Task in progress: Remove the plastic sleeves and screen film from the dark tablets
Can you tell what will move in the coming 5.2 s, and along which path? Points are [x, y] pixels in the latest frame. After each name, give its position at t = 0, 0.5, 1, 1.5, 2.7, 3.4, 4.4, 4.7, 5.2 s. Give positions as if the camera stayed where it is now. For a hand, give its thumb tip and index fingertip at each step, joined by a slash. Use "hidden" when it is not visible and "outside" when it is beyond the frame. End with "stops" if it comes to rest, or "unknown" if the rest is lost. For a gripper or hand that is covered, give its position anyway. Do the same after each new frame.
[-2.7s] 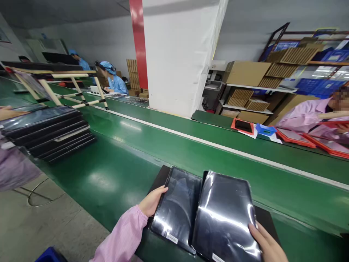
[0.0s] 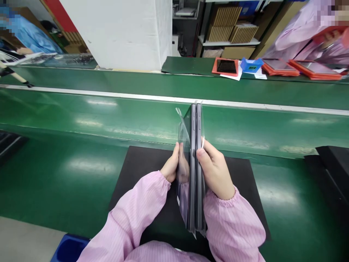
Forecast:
dark tablet with plastic film: [188, 169] [190, 167] [189, 169] [188, 168] [190, 166] [189, 166] [194, 166] [191, 170] [188, 178]
dark tablet with plastic film: [200, 167] [202, 167] [203, 168] [200, 167] [204, 166] [203, 166] [213, 165] [207, 171] [199, 180]
right hand: [196, 146]/[187, 131] [197, 145]/[188, 132] [197, 148]/[186, 135] [198, 145]/[189, 132] [204, 141]/[190, 134] [204, 142]/[191, 131] [219, 135]/[199, 141] [204, 146]/[193, 138] [196, 165]/[193, 138]

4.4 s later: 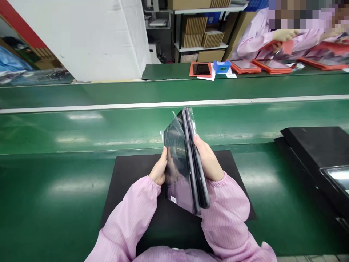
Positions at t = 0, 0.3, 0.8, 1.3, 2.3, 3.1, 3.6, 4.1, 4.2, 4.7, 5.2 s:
dark tablet with plastic film: [181, 164] [177, 168] [171, 175] [175, 179] [176, 177] [179, 180] [187, 191] [182, 204] [180, 202] [176, 202] [176, 208]
dark tablet with plastic film: [196, 159] [191, 166] [181, 175] [186, 178] [186, 176] [193, 179] [206, 192] [194, 205] [192, 203] [188, 203] [190, 210]
right hand: [192, 131]/[179, 140] [180, 143]/[173, 138] [176, 162]/[172, 138] [180, 164]/[176, 137] [184, 164]/[179, 135] [188, 168]/[182, 136] [208, 147]/[204, 116] [207, 166]/[193, 123] [201, 164]/[189, 124] [193, 172]/[187, 130] [193, 178]/[192, 134]

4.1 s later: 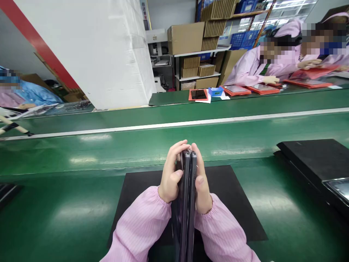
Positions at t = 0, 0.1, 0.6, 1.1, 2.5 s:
dark tablet with plastic film: [182, 207] [180, 205] [176, 202] [176, 204] [181, 212]
dark tablet with plastic film: [191, 207] [190, 205] [186, 202] [186, 205] [192, 213]
left hand: [182, 167]/[189, 147] [180, 169]/[187, 147] [186, 178]/[186, 148] [189, 184]/[188, 151] [197, 186]/[192, 159]
right hand: [199, 173]/[189, 142] [194, 172]/[186, 143] [188, 178]/[184, 148] [188, 182]/[186, 151] [192, 182]/[191, 161]

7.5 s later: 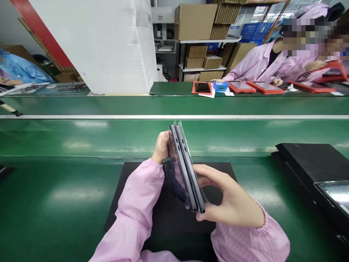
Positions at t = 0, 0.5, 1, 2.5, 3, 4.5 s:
dark tablet with plastic film: [179, 169] [187, 178] [185, 182] [204, 178] [205, 180] [205, 187]
dark tablet with plastic film: [189, 167] [197, 177] [196, 180] [223, 179] [225, 181] [222, 189]
right hand: [191, 219]/[183, 168] [208, 244]/[191, 168] [198, 225]/[195, 168] [229, 191]/[212, 164] [230, 193]/[212, 166] [224, 209]/[208, 166]

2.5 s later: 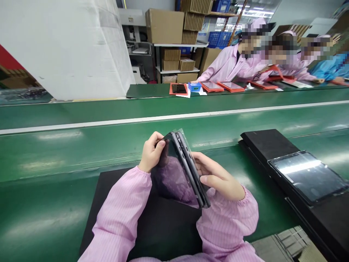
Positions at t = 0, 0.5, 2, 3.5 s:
dark tablet with plastic film: [177, 172] [177, 173] [176, 180] [161, 205]
dark tablet with plastic film: [193, 169] [193, 171] [190, 179] [174, 202]
left hand: [165, 140]/[162, 145] [165, 140]/[162, 145] [160, 143]/[163, 147] [154, 153]/[164, 157]
right hand: [196, 178]/[182, 157] [197, 180]/[182, 159] [190, 195]/[177, 159] [177, 228]/[166, 169]

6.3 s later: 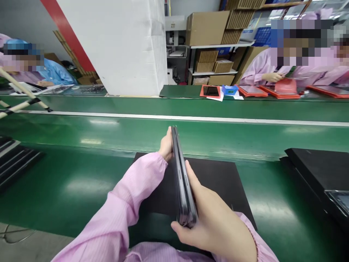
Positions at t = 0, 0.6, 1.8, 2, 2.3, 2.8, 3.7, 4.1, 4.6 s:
dark tablet with plastic film: [179, 177] [174, 160] [175, 162] [175, 163] [176, 163] [178, 165] [178, 169] [178, 173] [183, 174]
dark tablet with plastic film: [185, 176] [180, 158] [180, 160] [181, 161] [182, 161] [185, 164] [184, 168] [186, 172] [189, 174]
left hand: [171, 124]/[177, 136] [164, 115]/[168, 129] [165, 115]/[173, 128] [167, 116]/[173, 127] [169, 116]/[174, 127] [172, 115]/[176, 128] [174, 113]/[179, 129] [178, 113]/[185, 132] [188, 114]/[190, 135]
right hand: [180, 220]/[182, 157] [182, 200]/[175, 156] [187, 206]/[175, 161] [187, 208]/[175, 162] [187, 203]/[174, 166] [187, 195]/[175, 166] [186, 201]/[189, 193] [181, 195]/[189, 187] [185, 189]/[193, 191]

